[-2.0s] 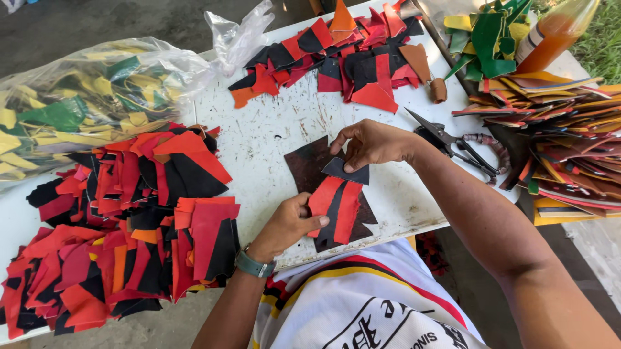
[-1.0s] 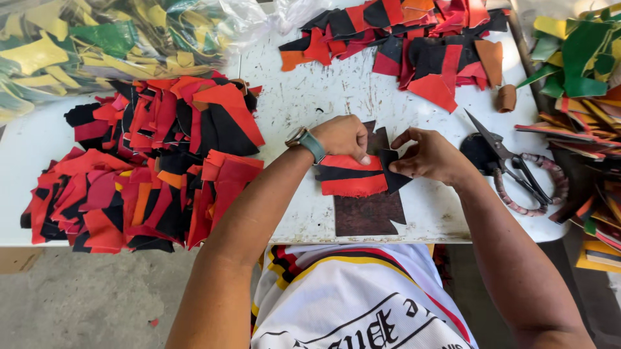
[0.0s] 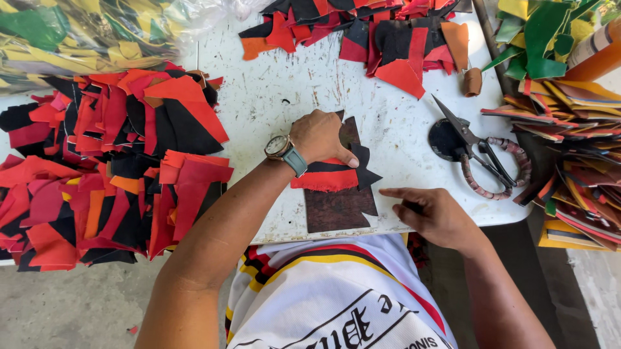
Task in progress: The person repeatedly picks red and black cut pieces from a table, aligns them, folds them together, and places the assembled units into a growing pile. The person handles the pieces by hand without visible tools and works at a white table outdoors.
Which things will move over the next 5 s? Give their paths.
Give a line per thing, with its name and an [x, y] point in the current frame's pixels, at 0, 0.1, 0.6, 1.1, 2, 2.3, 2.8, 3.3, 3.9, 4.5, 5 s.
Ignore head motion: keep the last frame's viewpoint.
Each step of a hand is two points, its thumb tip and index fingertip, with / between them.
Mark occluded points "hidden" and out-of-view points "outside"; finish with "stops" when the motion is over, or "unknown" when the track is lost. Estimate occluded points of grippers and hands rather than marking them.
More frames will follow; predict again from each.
red leather patch with black center stripe and black end: [336, 176] [338, 176] [349, 176] [350, 170] [359, 135] [363, 145] [331, 134] [321, 140] [334, 149] [321, 141] [317, 129]
left hand: [354, 167]/[325, 140] [359, 167]/[329, 139] [367, 172]/[344, 135] [361, 172]/[346, 144] [331, 163]/[346, 142] [340, 195]/[360, 132] [304, 195]/[341, 131] [349, 166]/[344, 154] [346, 187]/[352, 155] [346, 168]/[344, 163] [351, 148]/[345, 128]
right hand: [400, 213]/[383, 194] [397, 216]/[378, 197] [389, 225]/[373, 202] [386, 226]/[371, 202] [366, 165]/[366, 138] [378, 166]/[388, 149] [388, 161]/[386, 140] [367, 172]/[368, 165] [373, 197]/[361, 182] [349, 173]/[354, 167] [365, 158]/[360, 144]

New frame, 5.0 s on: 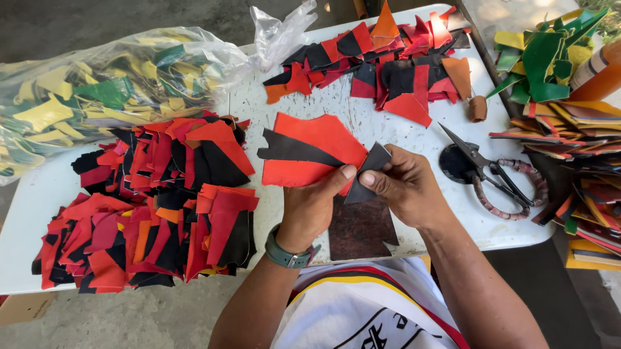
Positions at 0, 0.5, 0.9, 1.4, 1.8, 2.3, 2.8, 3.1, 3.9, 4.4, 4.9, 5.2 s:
red leather patch with black center stripe and black end: [323, 155] [326, 158] [346, 189] [362, 215] [361, 221] [352, 219] [349, 221] [346, 225] [351, 221] [350, 186] [339, 188] [337, 188]
left hand: [352, 170]/[346, 153] [357, 169]/[354, 164] [269, 207]/[300, 130] [371, 204]/[360, 198] [366, 206]/[369, 199] [358, 207]/[352, 205] [355, 204]/[357, 204] [350, 205]/[353, 204] [356, 204]/[352, 202] [364, 209]/[364, 184] [349, 208]/[349, 188] [348, 209]/[348, 187]
right hand: [366, 178]/[362, 167] [371, 172]/[367, 171] [390, 187]/[391, 189] [389, 199]/[384, 192] [388, 198]/[385, 194] [376, 208]/[373, 201] [375, 200]/[376, 203] [372, 203]/[374, 206] [376, 207]/[372, 199] [377, 189]/[374, 187] [358, 179]/[354, 179] [356, 179]/[354, 178]

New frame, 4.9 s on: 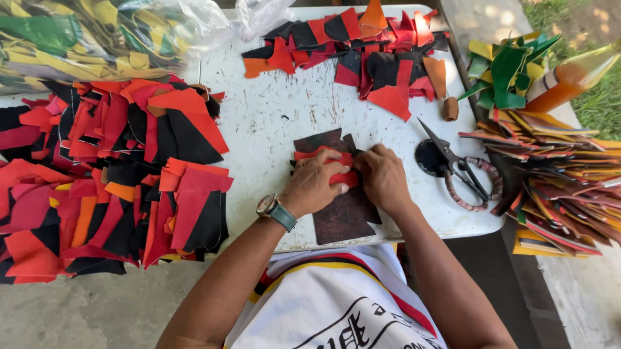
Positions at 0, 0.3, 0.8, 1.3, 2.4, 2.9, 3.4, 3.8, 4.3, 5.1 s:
red leather patch with black center stripe and black end: [337, 170] [334, 170] [339, 170] [349, 171] [354, 169] [360, 169] [363, 172] [359, 174] [360, 170] [362, 168]
left hand: [345, 191]/[346, 171] [344, 191]/[345, 170] [350, 192]/[352, 172] [354, 191]/[356, 169] [354, 191]/[357, 170] [357, 192]/[359, 171] [358, 193]/[362, 172] [355, 195]/[360, 173] [355, 193]/[358, 172] [348, 170]/[342, 147]
right hand: [358, 161]/[353, 162] [356, 162]/[353, 161] [353, 179]/[355, 155] [355, 190]/[360, 161] [365, 157]/[364, 159] [366, 186]/[367, 161] [362, 194]/[367, 162] [375, 149]/[371, 132] [359, 143]/[360, 134] [396, 180]/[400, 161]

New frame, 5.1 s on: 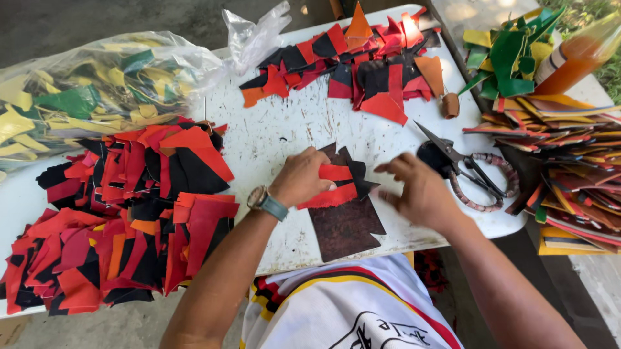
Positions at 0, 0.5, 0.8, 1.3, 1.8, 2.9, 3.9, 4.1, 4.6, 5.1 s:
red leather patch with black center stripe and black end: [335, 186] [353, 195] [343, 184] [274, 200] [189, 225] [196, 231] stops
black leather patch with red side strip and red end: [382, 92] [382, 92] [382, 92] [382, 92] [382, 92] [332, 201] [343, 208] [343, 206] [338, 193] [341, 194]
left hand: [333, 186]/[326, 164] [351, 189]/[349, 176] [343, 158]/[342, 156] [282, 181]/[278, 177] [210, 212]/[186, 199] [319, 195]/[327, 185] [322, 197]/[330, 186] [323, 194]/[330, 183] [322, 185]/[316, 178] [326, 189]/[316, 180]
right hand: [377, 193]/[380, 172] [385, 190]/[391, 165] [360, 155]/[368, 155] [345, 179]/[347, 150] [339, 217]/[338, 189] [364, 219]/[350, 205] [362, 179]/[335, 175] [372, 167]/[340, 179] [360, 192]/[364, 156] [372, 240]/[354, 211]

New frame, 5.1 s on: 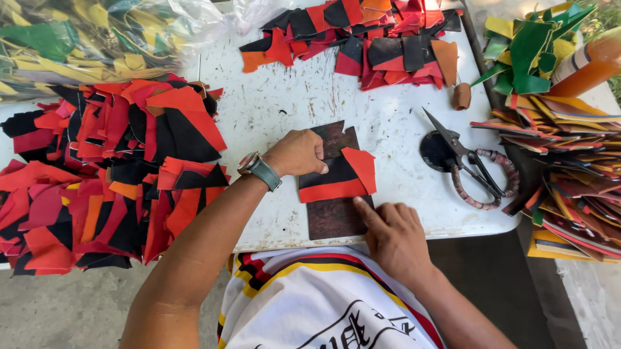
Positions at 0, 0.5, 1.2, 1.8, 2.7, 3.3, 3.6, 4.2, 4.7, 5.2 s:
black leather patch with red side strip and red end: [340, 177] [338, 176] [369, 156] [335, 186] [349, 202] [344, 198] [347, 192] [346, 192] [346, 193] [340, 165]
dark brown notched template sheet: [336, 184] [336, 184] [336, 184] [336, 184] [341, 204] [334, 200] [337, 196] [330, 193] [344, 211] [344, 211]
left hand: [327, 171]/[317, 161] [322, 173]/[304, 141] [357, 169]/[343, 155] [318, 176]/[314, 167] [330, 208]/[315, 212] [325, 203]/[311, 209] [330, 196]/[317, 203] [265, 169]/[259, 177] [258, 199]/[256, 201] [288, 164]/[286, 159]
right hand: [370, 229]/[357, 198] [368, 230]/[361, 194] [378, 138]/[390, 118] [369, 182]/[384, 171] [335, 162]/[308, 147] [394, 177]/[391, 156] [385, 188]/[387, 162] [358, 223]/[356, 197] [380, 181]/[384, 163] [381, 160]/[378, 148]

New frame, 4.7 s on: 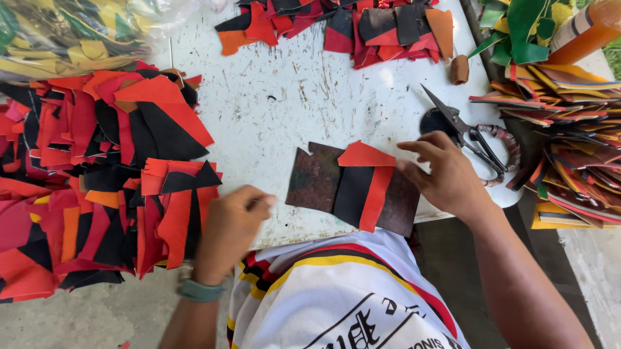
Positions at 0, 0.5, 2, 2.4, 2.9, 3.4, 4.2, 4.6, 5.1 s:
black leather patch with red side strip and red end: [364, 182] [363, 156] [332, 116] [332, 114] [353, 127] [376, 142] [354, 130] [367, 123] [354, 121]
left hand: [274, 198]/[270, 200] [308, 159]/[303, 153] [328, 122]/[335, 112] [330, 120]/[335, 112] [368, 143]/[361, 120] [375, 164]/[380, 144] [376, 152]/[369, 134] [372, 165]/[371, 143] [368, 164]/[365, 146]
right hand: [400, 168]/[402, 148] [408, 147]/[402, 133] [411, 136]/[350, 150] [417, 133]/[358, 143] [392, 151]/[385, 130] [411, 173]/[394, 163] [384, 152]/[382, 130] [397, 171]/[389, 155] [384, 167]/[379, 148]

